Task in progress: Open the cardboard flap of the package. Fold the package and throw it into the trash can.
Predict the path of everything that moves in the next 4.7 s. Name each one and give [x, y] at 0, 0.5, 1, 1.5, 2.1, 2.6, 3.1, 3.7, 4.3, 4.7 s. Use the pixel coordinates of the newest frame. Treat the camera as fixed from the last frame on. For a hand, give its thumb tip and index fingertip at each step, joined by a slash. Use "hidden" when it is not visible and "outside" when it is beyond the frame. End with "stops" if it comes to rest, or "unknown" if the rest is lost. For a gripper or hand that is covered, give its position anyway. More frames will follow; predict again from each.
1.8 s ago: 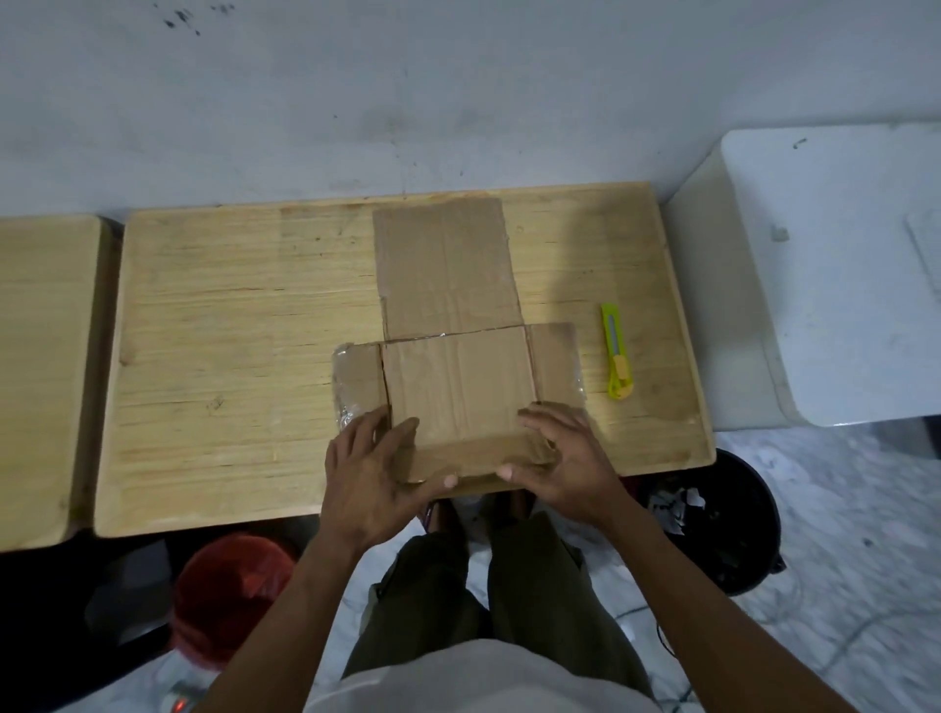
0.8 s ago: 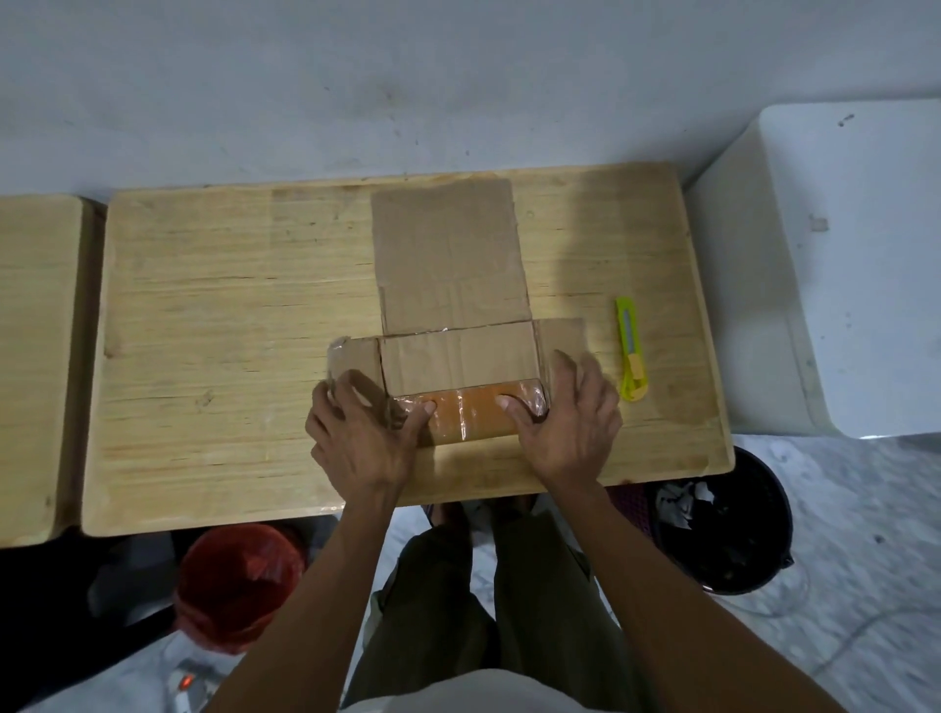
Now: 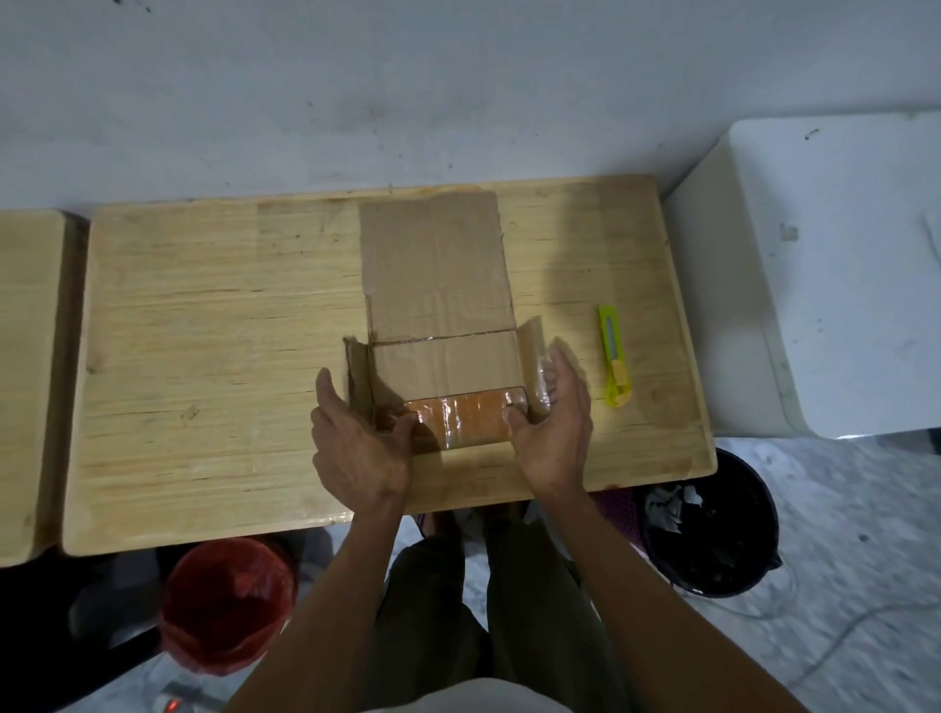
brown taped cardboard package: [444, 341] [441, 336] [445, 325] [446, 324] [447, 322] [447, 319] [451, 351] [458, 375] [461, 391] [464, 408]
left hand: [415, 416]/[321, 373] [394, 375]/[369, 358] [402, 364]/[352, 320] [400, 357]/[371, 300] [407, 357]/[364, 297] [376, 313]/[372, 282] [327, 290]/[373, 314] [400, 342]/[406, 334] [412, 374]/[410, 355] [416, 378]/[399, 346]
right hand: [503, 412]/[553, 342] [499, 377]/[519, 348] [487, 337]/[516, 303] [488, 347]/[521, 287] [478, 330]/[524, 274] [523, 289]/[526, 274] [538, 282]/[518, 280] [508, 313]/[499, 299] [512, 347]/[503, 324] [504, 371]/[504, 326]

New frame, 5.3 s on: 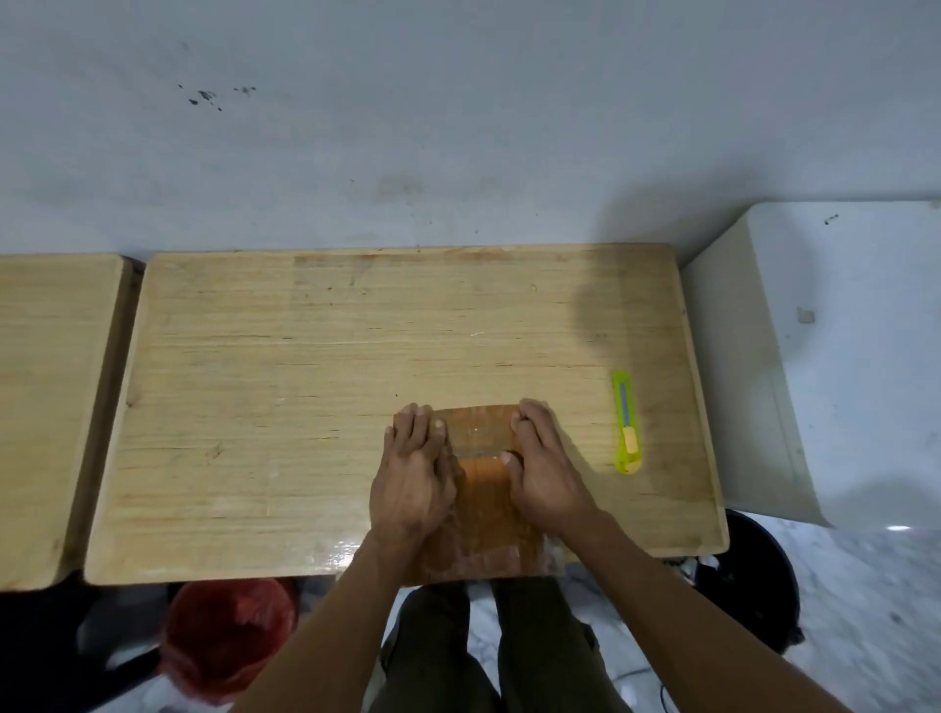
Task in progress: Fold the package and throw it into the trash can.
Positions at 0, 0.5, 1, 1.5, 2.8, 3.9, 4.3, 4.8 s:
brown taped cardboard package: [478, 490] [473, 467] [468, 435] [468, 430] [465, 458] outside outside [817, 660]
left hand: [443, 448]/[439, 421] [448, 425]/[436, 390] [450, 415]/[430, 375] [451, 415]/[429, 377] [445, 433]/[407, 384] outside outside/[875, 695] [824, 643]/[804, 592]
right hand: [507, 449]/[516, 411] [499, 428]/[507, 385] [486, 411]/[507, 369] [482, 415]/[507, 369] [502, 431]/[538, 389] outside outside [859, 704]/[866, 698]

